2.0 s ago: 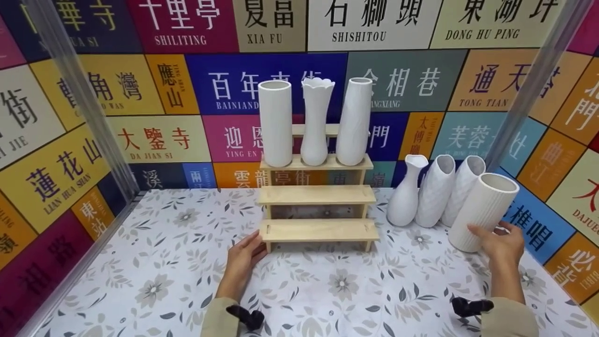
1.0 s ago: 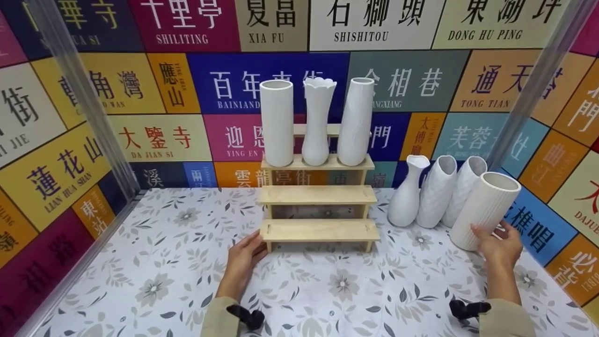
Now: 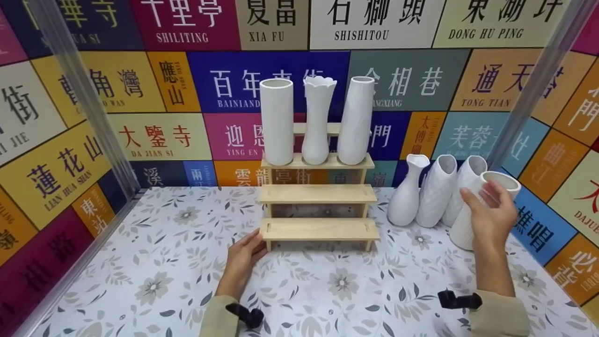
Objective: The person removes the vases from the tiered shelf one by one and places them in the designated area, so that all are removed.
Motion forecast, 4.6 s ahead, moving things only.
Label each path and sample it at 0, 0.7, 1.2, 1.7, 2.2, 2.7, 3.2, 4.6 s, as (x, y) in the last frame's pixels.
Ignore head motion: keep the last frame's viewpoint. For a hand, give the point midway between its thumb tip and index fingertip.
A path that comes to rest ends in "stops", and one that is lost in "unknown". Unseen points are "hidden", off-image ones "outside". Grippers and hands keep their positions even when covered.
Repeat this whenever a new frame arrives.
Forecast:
white tapered textured vase: (355, 122) (355, 122) (355, 122) (355, 122) (355, 121) (358, 122) (365, 130) (454, 181)
right hand: (481, 179) (418, 162) (377, 134) (367, 121) (361, 127) (362, 130) (369, 138) (449, 191)

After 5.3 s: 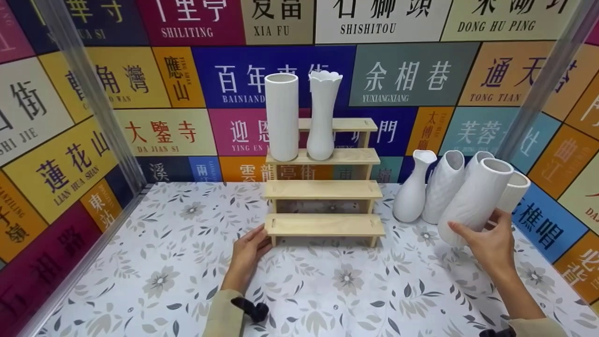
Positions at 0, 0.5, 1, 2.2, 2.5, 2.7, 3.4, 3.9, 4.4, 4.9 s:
white tapered textured vase: (475, 202) (466, 210) (458, 217) (462, 214) (459, 211) (459, 209) stops
right hand: (476, 209) (468, 216) (462, 221) (473, 217) (471, 215) (470, 213) (466, 214) (465, 202) (422, 169) (374, 147)

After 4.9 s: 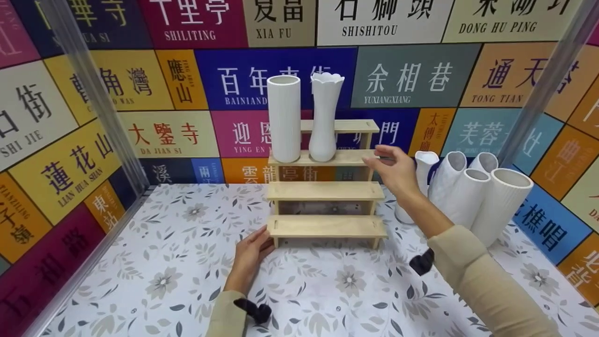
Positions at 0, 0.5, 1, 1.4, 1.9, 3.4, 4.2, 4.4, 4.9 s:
white vase with scalloped rim: (324, 117) (324, 117) (324, 117) (324, 118) (324, 118) (358, 158) (397, 182) (405, 187) (418, 198)
right hand: (376, 149) (353, 126) (337, 130) (332, 133) (329, 135) (359, 177) (398, 199) (405, 204) (418, 215)

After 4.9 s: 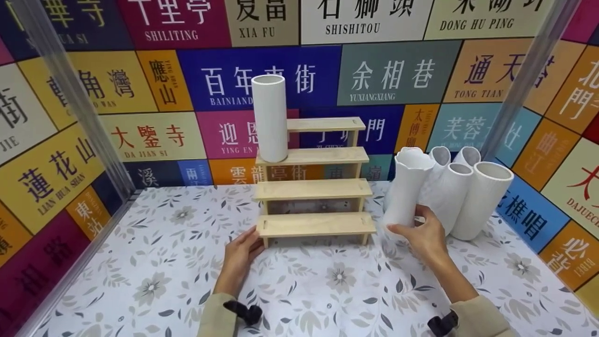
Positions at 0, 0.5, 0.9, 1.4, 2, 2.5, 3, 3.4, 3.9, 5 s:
white vase with scalloped rim: (404, 194) (404, 204) (403, 206) (408, 210) (409, 210) (411, 208) (411, 206) (414, 205) stops
right hand: (405, 210) (406, 217) (405, 221) (411, 223) (413, 220) (416, 217) (417, 214) (421, 211) (421, 209) (425, 208)

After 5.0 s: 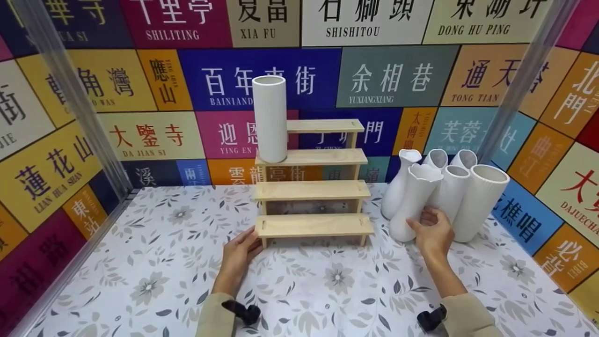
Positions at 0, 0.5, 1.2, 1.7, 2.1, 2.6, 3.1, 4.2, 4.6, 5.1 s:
right hand: (422, 209) (422, 208) (419, 214) (418, 220) (419, 219) (422, 210) (412, 199) (308, 181) (292, 166) (285, 156)

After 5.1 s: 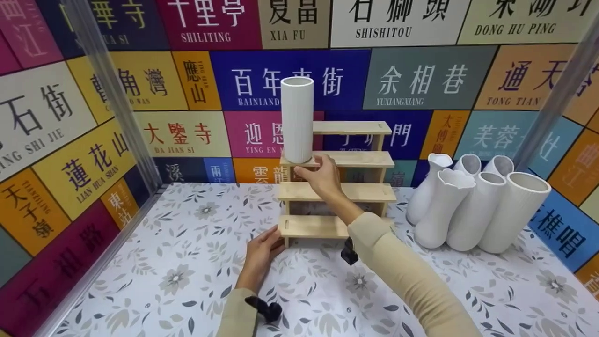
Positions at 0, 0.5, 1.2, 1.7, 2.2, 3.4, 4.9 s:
white ribbed cylindrical vase: (298, 120) (298, 120) (298, 120) (298, 119) (297, 119) (300, 130) (355, 186)
right hand: (310, 157) (313, 145) (312, 142) (306, 140) (303, 132) (304, 137) (361, 193)

